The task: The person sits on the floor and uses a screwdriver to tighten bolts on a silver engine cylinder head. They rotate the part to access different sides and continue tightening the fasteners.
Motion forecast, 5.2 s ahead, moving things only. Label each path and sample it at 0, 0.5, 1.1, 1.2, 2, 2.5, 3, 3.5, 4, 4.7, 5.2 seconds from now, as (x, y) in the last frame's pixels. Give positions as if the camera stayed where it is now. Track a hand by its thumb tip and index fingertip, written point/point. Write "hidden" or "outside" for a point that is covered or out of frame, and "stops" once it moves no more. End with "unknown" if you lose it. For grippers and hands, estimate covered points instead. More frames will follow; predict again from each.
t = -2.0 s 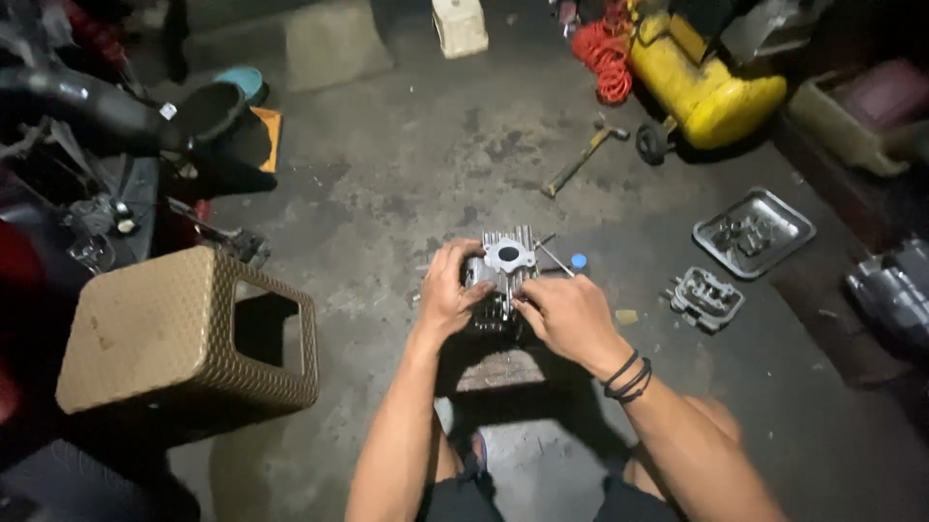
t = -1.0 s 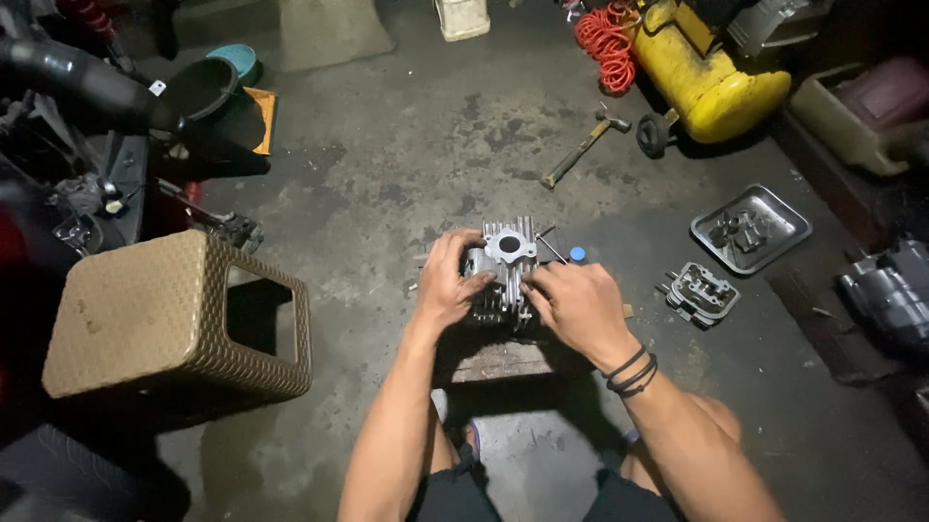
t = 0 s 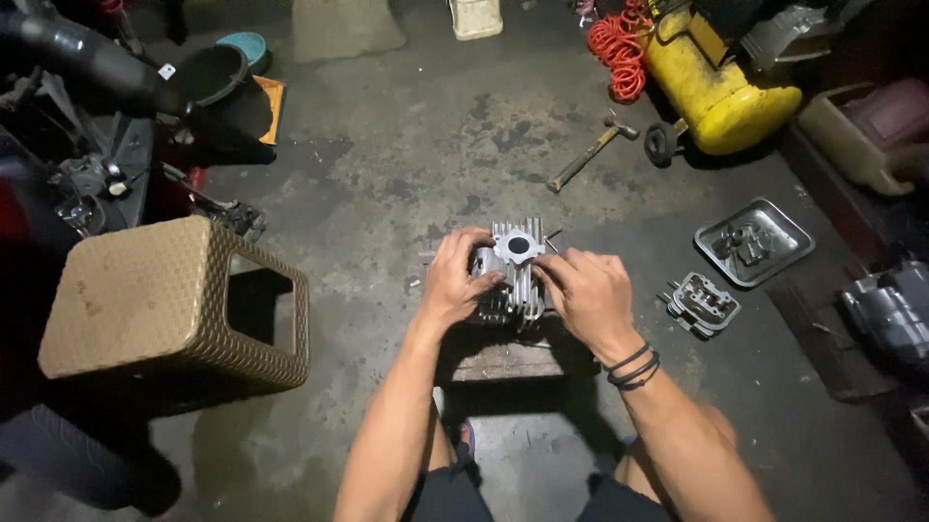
small thin metal screwdriver: (534, 264) (531, 271) (529, 288) (529, 291) (526, 311) (534, 277) (533, 268) stops
right hand: (538, 274)/(540, 263) (530, 278)/(541, 276) (540, 319)/(536, 321) (541, 327)/(535, 325) (536, 326)/(536, 317) (535, 282)/(543, 279) (534, 277)/(547, 278) (535, 268)/(541, 264) (538, 271)/(541, 267) (542, 274)/(551, 274) (536, 276)/(543, 272)

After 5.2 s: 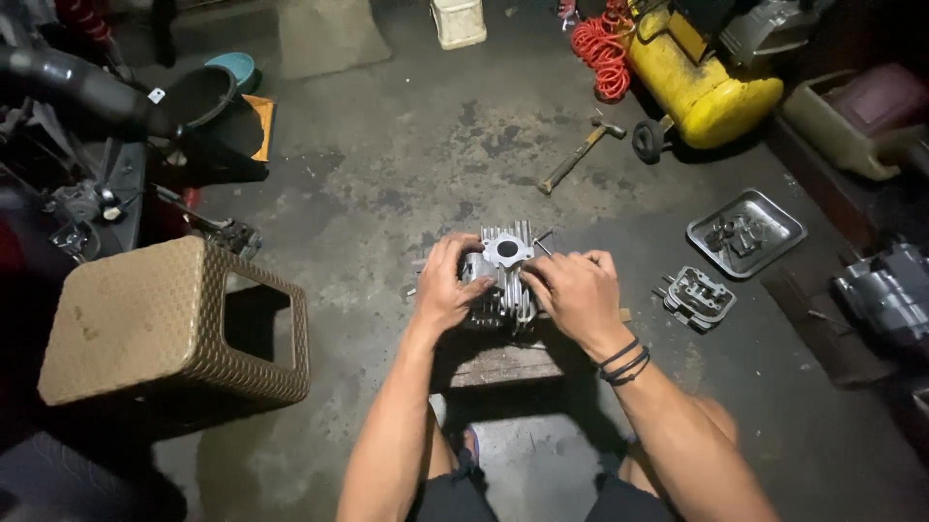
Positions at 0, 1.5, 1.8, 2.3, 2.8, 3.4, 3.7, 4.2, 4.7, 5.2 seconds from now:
small thin metal screwdriver: (521, 268) (523, 275) (521, 281) (519, 334) (522, 342) (522, 346) (524, 353) (521, 342) (515, 347) (525, 375)
left hand: (499, 279)/(482, 250) (497, 287)/(481, 253) (500, 285)/(482, 254) (497, 282)/(480, 254) (501, 281)/(482, 253) (501, 291)/(481, 259) (502, 300)/(483, 263) (499, 285)/(482, 257) (492, 281)/(477, 256) (490, 277)/(475, 253)
right hand: (524, 276)/(531, 271) (524, 278)/(532, 277) (524, 285)/(529, 284) (518, 342)/(526, 344) (523, 351)/(531, 358) (524, 355)/(530, 356) (524, 368)/(524, 367) (522, 349)/(521, 353) (520, 355)/(515, 355) (536, 393)/(535, 387)

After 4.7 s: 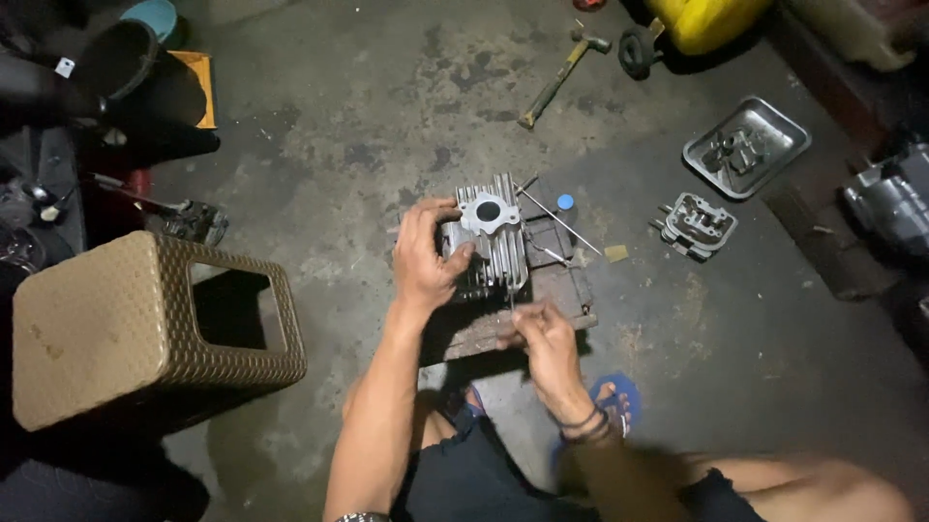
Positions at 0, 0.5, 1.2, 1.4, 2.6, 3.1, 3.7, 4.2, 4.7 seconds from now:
small thin metal screwdriver: (512, 304) (525, 331) (561, 314) (534, 295) (502, 283) stops
left hand: (479, 244)/(459, 216) (475, 240)/(456, 212) (480, 265)/(462, 206) (479, 260)/(465, 208) (479, 251)/(465, 206) stops
right hand: (518, 314)/(513, 313) (539, 348)/(537, 342) (564, 326)/(568, 311) (544, 307)/(541, 290) (508, 292)/(523, 288) (508, 290)/(501, 293) (505, 289)/(506, 291) stops

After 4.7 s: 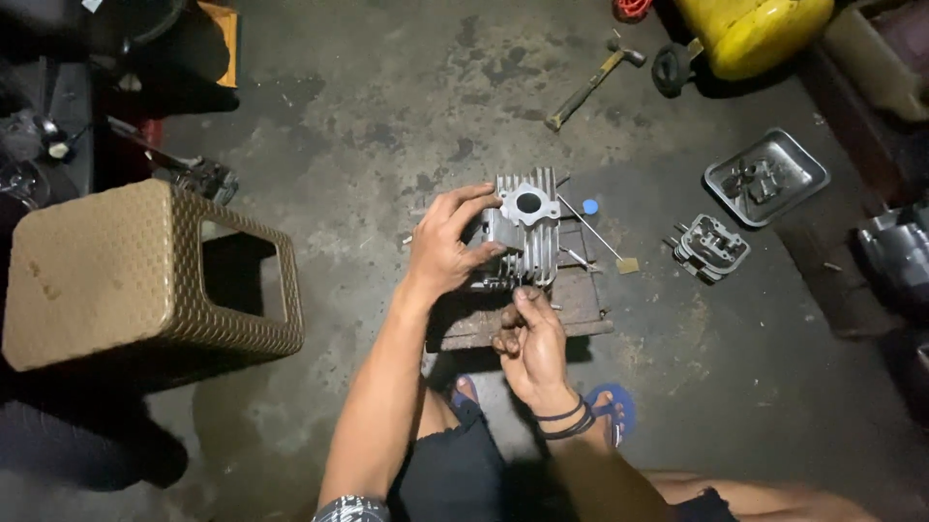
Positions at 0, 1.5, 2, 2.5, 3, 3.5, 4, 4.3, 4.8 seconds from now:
small thin metal screwdriver: (518, 287) (518, 287) (516, 277) (520, 289) (544, 309) (558, 310) (543, 287) (540, 291) (539, 293)
right hand: (524, 292)/(524, 298) (525, 295)/(517, 299) (526, 281)/(520, 288) (525, 296)/(519, 299) (548, 320)/(543, 319) (566, 317)/(575, 305) (545, 291)/(546, 291) (543, 296)/(542, 299) (541, 300)/(541, 298)

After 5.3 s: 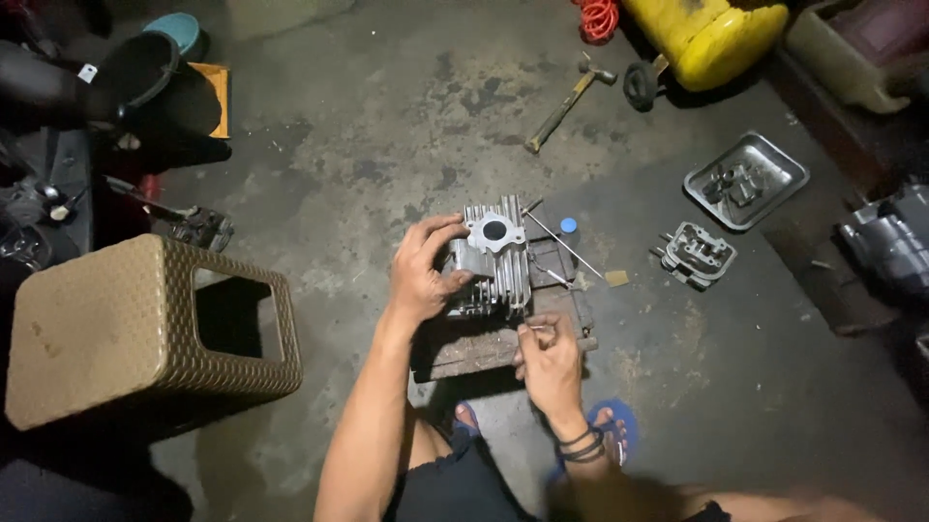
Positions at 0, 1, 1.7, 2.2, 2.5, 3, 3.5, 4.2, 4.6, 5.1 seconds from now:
small thin metal screwdriver: (521, 320) (519, 315) (524, 305) (521, 312) (531, 291) (529, 255) (529, 255) (530, 249) (525, 255) (533, 243)
right hand: (526, 328)/(530, 324) (517, 321)/(533, 313) (526, 313)/(527, 307) (518, 321)/(526, 309) (532, 296)/(533, 290) (534, 259)/(533, 252) (532, 259)/(533, 251) (531, 253)/(534, 245) (524, 260)/(527, 252) (537, 249)/(538, 241)

